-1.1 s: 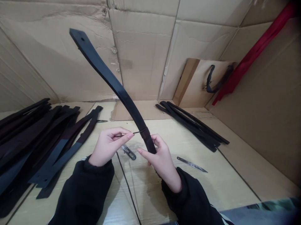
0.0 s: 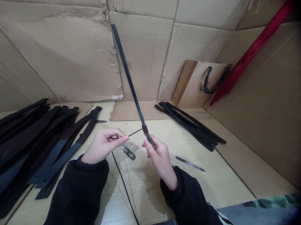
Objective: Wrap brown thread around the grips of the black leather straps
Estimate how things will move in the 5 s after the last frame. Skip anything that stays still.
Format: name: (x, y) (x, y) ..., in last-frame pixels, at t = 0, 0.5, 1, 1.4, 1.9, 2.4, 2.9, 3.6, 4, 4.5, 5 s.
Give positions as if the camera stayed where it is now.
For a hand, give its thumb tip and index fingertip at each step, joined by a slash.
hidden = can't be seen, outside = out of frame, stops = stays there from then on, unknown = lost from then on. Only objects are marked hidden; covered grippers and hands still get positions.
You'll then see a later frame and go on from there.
black leather strap: (142, 117) (142, 120) (139, 114) (138, 117) (135, 124) (133, 126) (129, 135) (130, 133) (128, 129) (126, 125) (126, 124)
brown thread: (117, 165) (115, 166) (110, 164) (109, 164) (109, 165) (110, 165) (116, 170) (122, 170) (119, 169) (120, 170) (116, 169)
left hand: (129, 139)/(127, 142) (130, 146)/(125, 151) (124, 145)/(118, 152) (123, 146)/(118, 152) (120, 141)/(116, 146) (122, 144)/(116, 150) (128, 143)/(122, 148) (131, 140)/(136, 140) (131, 138)/(130, 141) (131, 135)/(126, 141) (127, 134)/(126, 139)
right hand: (144, 139)/(142, 136) (148, 140)/(148, 131) (146, 140)/(147, 131) (143, 145)/(139, 141) (144, 148)/(134, 153) (144, 151)/(133, 158) (142, 154)/(130, 170) (142, 148)/(130, 166) (140, 148)/(133, 153) (133, 152)/(137, 143) (141, 146)/(141, 135)

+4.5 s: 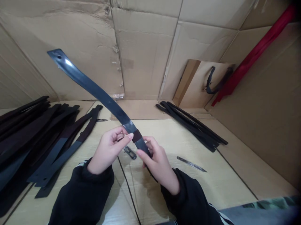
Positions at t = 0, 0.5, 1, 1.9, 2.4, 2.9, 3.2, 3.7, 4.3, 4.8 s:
black leather strap: (128, 124) (128, 123) (127, 123) (124, 130) (127, 124) (128, 125) (125, 125) (134, 131) (140, 133) (142, 135)
brown thread: (122, 169) (119, 169) (122, 169) (120, 170) (120, 169) (128, 167) (128, 169) (138, 172) (160, 173) (162, 175)
left hand: (134, 134)/(128, 140) (130, 133)/(129, 138) (131, 134)/(129, 141) (128, 140)/(134, 126) (133, 134)/(129, 138) (133, 132)/(129, 137) (131, 131)/(128, 137) (142, 138)/(139, 147) (137, 138)/(139, 125) (124, 138)/(125, 129)
right hand: (136, 151)/(139, 142) (143, 146)/(143, 134) (144, 146)/(144, 134) (144, 151)/(143, 136) (148, 145)/(146, 133) (148, 144)/(145, 140) (142, 156)/(139, 155) (138, 135)/(138, 135) (153, 130)/(150, 136) (152, 135)/(151, 132)

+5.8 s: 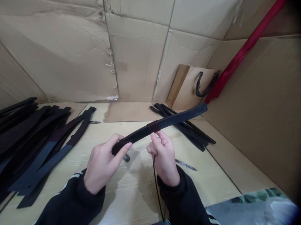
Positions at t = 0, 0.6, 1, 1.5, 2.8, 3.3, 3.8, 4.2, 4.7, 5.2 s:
black leather strap: (145, 131) (145, 132) (154, 130) (154, 128) (168, 129) (170, 126) (168, 132) (166, 131) stops
brown thread: (155, 172) (154, 172) (157, 171) (161, 169) (166, 169) (168, 169) stops
left hand: (130, 145)/(123, 144) (133, 147)/(127, 149) (122, 141)/(122, 133) (127, 146)/(123, 153) (127, 144)/(126, 134) (127, 147)/(128, 138) (131, 153)/(128, 170) (130, 151)/(126, 167) (124, 147)/(124, 138) (132, 160)/(127, 147)
right hand: (151, 132)/(149, 132) (151, 134)/(150, 142) (160, 133)/(157, 135) (164, 131)/(161, 131) (179, 129)/(176, 138) (176, 130)/(172, 124) (177, 130)/(174, 127) (176, 129)/(173, 138) (181, 130)/(176, 144) (176, 130)/(172, 142)

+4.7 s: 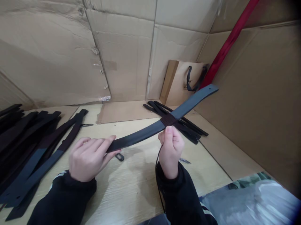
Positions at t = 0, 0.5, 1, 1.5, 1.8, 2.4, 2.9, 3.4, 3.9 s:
black leather strap: (156, 128) (154, 126) (157, 124) (159, 129) (157, 128) (156, 126) (155, 123) (150, 128) (147, 142)
left hand: (114, 148)/(113, 138) (122, 159)/(117, 147) (120, 151)/(121, 139) (124, 162)/(118, 148) (118, 150)/(117, 135) (125, 159)/(120, 151) (115, 152)/(116, 152) (105, 147)/(107, 151) (129, 155)/(128, 148)
right hand: (167, 126)/(164, 140) (163, 126)/(161, 138) (163, 127)/(158, 129) (165, 126)/(163, 130) (168, 125)/(165, 131) (164, 122)/(166, 136) (160, 123)/(158, 133) (162, 122)/(155, 124) (150, 125)/(150, 128)

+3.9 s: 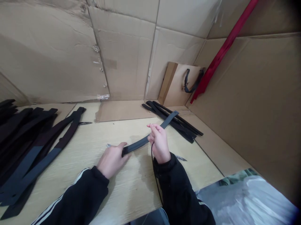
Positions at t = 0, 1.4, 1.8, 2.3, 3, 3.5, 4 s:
black leather strap: (146, 140) (149, 121) (153, 124) (156, 127) (157, 132) (159, 137) (155, 133)
brown thread: (152, 159) (156, 156) (157, 158) (158, 158) (158, 159) (159, 161) (156, 160)
left hand: (129, 152)/(127, 146) (124, 147)/(128, 155) (121, 148)/(123, 172) (129, 149)/(120, 161) (130, 150)/(122, 158) (131, 158)/(127, 172) (129, 155)/(120, 155)
right hand: (151, 123)/(150, 127) (156, 122)/(154, 127) (158, 125)/(151, 117) (161, 121)/(159, 121) (161, 122)/(160, 129) (165, 131)/(157, 136) (154, 125)/(150, 127)

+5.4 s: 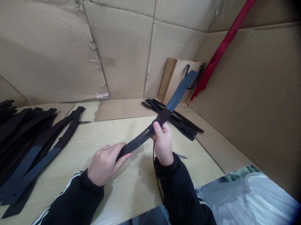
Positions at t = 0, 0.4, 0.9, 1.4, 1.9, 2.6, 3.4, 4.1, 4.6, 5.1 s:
left hand: (128, 154)/(124, 146) (129, 154)/(130, 162) (134, 161)/(132, 155) (127, 150)/(125, 149) (130, 155)/(127, 145) (125, 149)/(123, 140) (127, 151)/(127, 143) (127, 150)/(124, 139) (125, 150)/(135, 154) (132, 153)/(124, 156)
right hand: (153, 122)/(152, 126) (158, 128)/(152, 130) (153, 126)/(148, 123) (155, 124)/(154, 131) (156, 121)/(149, 123) (150, 124)/(147, 119) (152, 122)/(147, 121) (149, 121)/(152, 130) (148, 124)/(148, 129) (147, 124)/(143, 126)

